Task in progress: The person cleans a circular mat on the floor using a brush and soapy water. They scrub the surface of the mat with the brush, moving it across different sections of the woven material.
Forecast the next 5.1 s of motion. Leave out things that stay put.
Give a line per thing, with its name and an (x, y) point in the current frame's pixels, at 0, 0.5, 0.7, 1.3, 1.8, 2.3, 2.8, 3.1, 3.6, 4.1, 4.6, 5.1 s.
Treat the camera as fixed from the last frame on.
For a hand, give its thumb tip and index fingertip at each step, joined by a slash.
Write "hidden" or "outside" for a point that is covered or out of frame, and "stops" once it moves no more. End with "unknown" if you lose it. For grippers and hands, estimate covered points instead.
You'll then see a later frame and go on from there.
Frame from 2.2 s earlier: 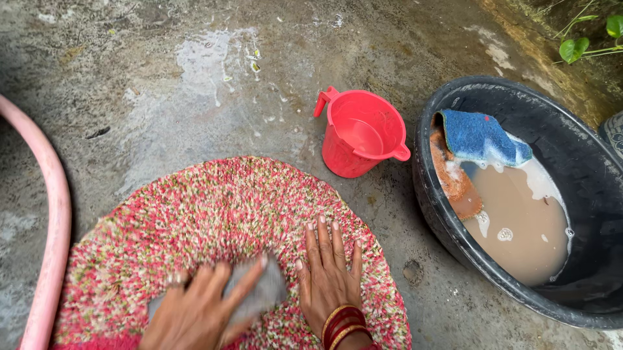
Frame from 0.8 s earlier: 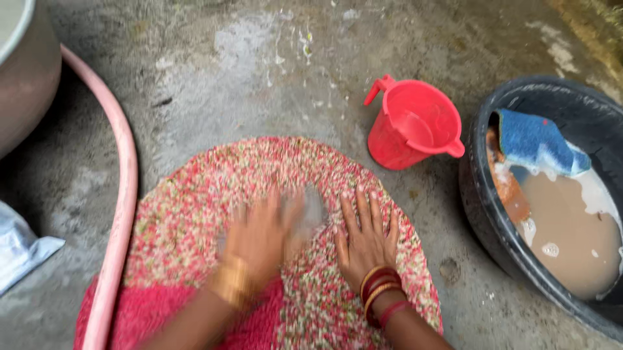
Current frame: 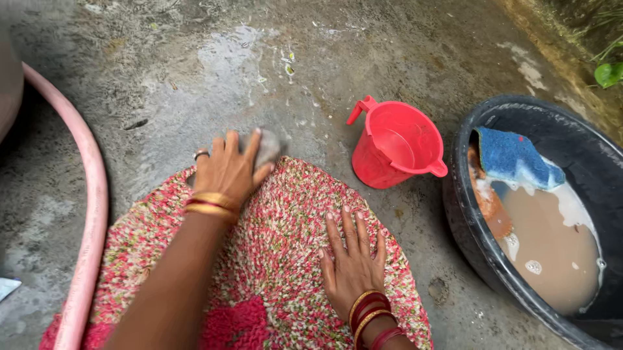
grey scrubbing brush: (241, 160) (265, 158) (291, 235) (286, 305) (269, 280) (286, 287) (289, 281) (233, 156) (252, 287) (312, 252) (280, 165) (284, 181)
round pink multicoloured woven mat: (255, 277) (255, 277) (255, 277) (255, 277) (255, 277) (255, 277) (255, 277) (255, 277) (255, 277) (284, 280) (276, 260) (276, 260)
left hand: (271, 168)/(256, 130) (292, 165)/(277, 130) (308, 254)/(305, 209) (305, 323)/(317, 265) (291, 305)/(300, 246) (309, 308)/(313, 253) (311, 306)/(316, 250) (263, 156)/(240, 126) (264, 311)/(244, 251) (329, 280)/(331, 225) (308, 177)/(295, 138) (312, 189)/(293, 150)
right hand: (324, 254)/(332, 217) (327, 257)/(334, 220) (332, 255)/(342, 220) (328, 253)/(338, 217) (330, 251)/(338, 215) (324, 267)/(333, 216) (332, 265)/(338, 212) (330, 254)/(339, 218) (298, 288)/(310, 236) (348, 299)/(365, 263) (344, 289)/(347, 255) (346, 252)/(368, 211)

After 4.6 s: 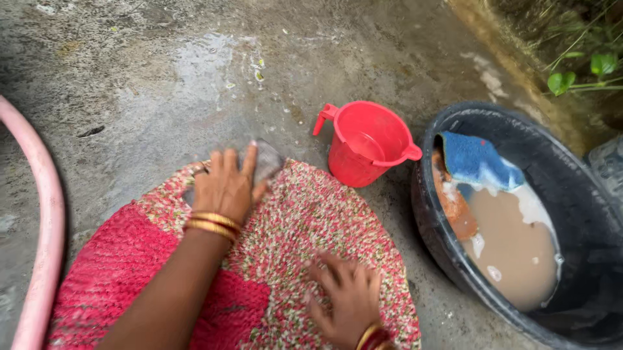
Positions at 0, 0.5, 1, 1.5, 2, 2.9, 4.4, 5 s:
grey scrubbing brush: (238, 172) (244, 189) (235, 163) (235, 166) (259, 165) (235, 183) (250, 252) (219, 167)
left hand: (270, 183)/(254, 143) (273, 195)/(252, 156) (267, 167)/(242, 130) (272, 174)/(248, 138) (289, 170)/(269, 131) (255, 200)/(250, 159) (260, 281)/(262, 227) (238, 191)/(230, 150)
right hand: (309, 297)/(312, 262) (311, 259)/(331, 216) (312, 259)/(333, 218) (310, 264)/(330, 220) (310, 263)/(330, 220) (311, 258)/(332, 219) (311, 249)/(329, 210) (286, 239)/(287, 201)

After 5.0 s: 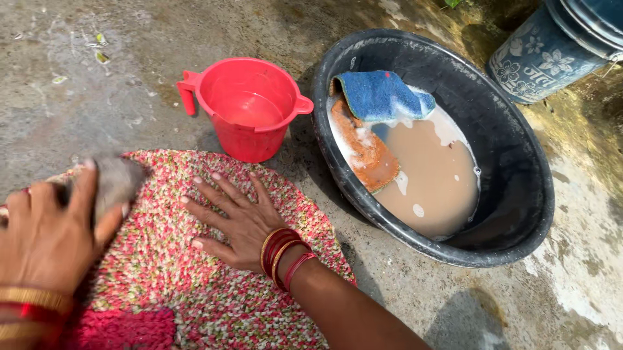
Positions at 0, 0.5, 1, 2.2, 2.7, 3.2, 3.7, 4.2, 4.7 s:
grey scrubbing brush: (83, 194) (115, 219) (128, 239) (97, 177) (85, 182) (83, 193) (129, 266) (138, 204) (177, 245)
round pink multicoloured woven mat: (165, 262) (165, 262) (165, 262) (165, 262) (165, 262) (165, 262) (181, 316) (164, 297) (171, 301)
left hand: (122, 213)/(90, 170) (147, 237)/(127, 191) (153, 259)/(140, 208) (140, 168)/(91, 139) (129, 178)/(85, 146) (122, 191)/(79, 163) (163, 277)/(111, 247) (175, 220)/(147, 176) (202, 265)/(190, 207)
right hand: (201, 244)/(187, 203) (205, 245)/(187, 204) (209, 246)/(191, 207) (206, 248)/(190, 208) (209, 251)/(195, 210) (210, 253)/(197, 211) (222, 316)/(230, 260) (190, 285)/(207, 234) (217, 305)/(236, 246)

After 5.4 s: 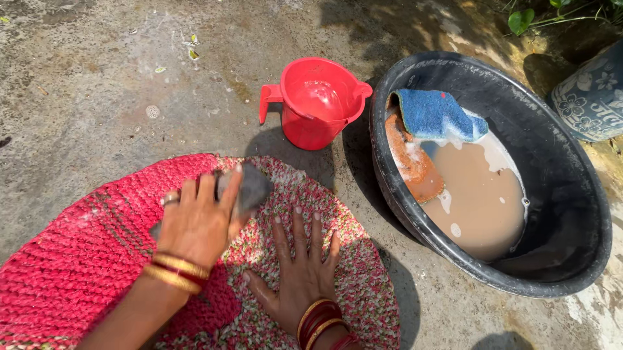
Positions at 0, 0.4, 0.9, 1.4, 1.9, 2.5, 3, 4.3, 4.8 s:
grey scrubbing brush: (219, 199) (194, 158) (183, 148) (153, 155) (137, 155) (118, 162) (138, 171) (229, 280) (218, 276)
left hand: (241, 221)/(232, 176) (223, 172)/(202, 131) (217, 161)/(194, 120) (187, 162)/(159, 126) (173, 163)/(146, 126) (157, 163)/(118, 131) (177, 179)/(148, 144) (248, 302)/(247, 248) (239, 292)/(241, 235)

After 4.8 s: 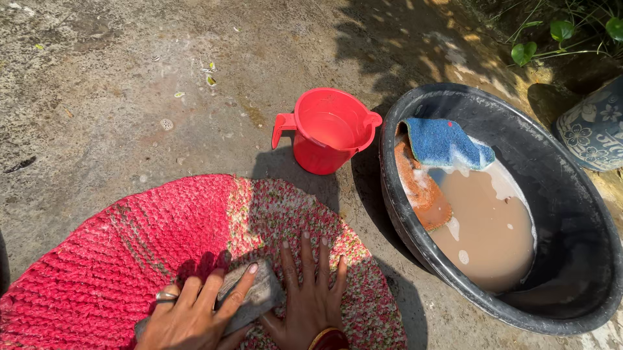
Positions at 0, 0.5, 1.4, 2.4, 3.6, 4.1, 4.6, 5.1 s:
grey scrubbing brush: (226, 301) (235, 246) (253, 289) (279, 342) (261, 267) (259, 300) (275, 334) (278, 349)
left hand: (246, 319)/(250, 260) (262, 244)/(234, 204) (222, 308)/(191, 271) (220, 309)/(190, 271) (210, 313)/(182, 274) stops
right hand: (255, 309)/(290, 245) (274, 285)/(290, 242) (255, 323)/(229, 277) outside/(245, 332) (268, 292)/(232, 257) (265, 333)/(225, 297) outside/(240, 333) outside

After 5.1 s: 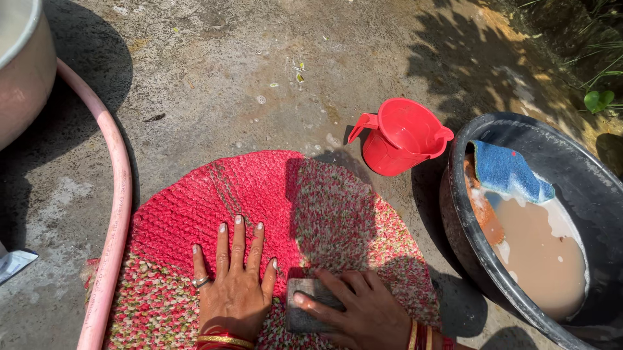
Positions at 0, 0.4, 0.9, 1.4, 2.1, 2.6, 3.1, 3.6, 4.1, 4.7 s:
grey scrubbing brush: (323, 306) (324, 191) (316, 177) (367, 262) (360, 190) (347, 184) (350, 181) (363, 191) (362, 218) (350, 269)
round pink multicoloured woven mat: (271, 270) (271, 270) (271, 270) (286, 264) (277, 266) (277, 266) (277, 266) (277, 266) (277, 266) (250, 234)
left hand: (272, 262)/(256, 224) (270, 265)/(254, 225) (275, 260)/(258, 220) (312, 268)/(292, 209) (336, 287)/(297, 231) (333, 322)/(301, 239) (336, 325)/(302, 240) (342, 324)/(304, 242) (319, 306)/(287, 239) (277, 246)/(286, 199)
right hand: (324, 341)/(296, 297) (310, 212)/(312, 171) (304, 195)/(306, 158) (357, 286)/(370, 238) (351, 207)/(359, 171) (338, 208)/(342, 170) (339, 197)/(344, 161) (354, 209)/(359, 173) (352, 238)/(360, 197) (329, 281)/(357, 240)

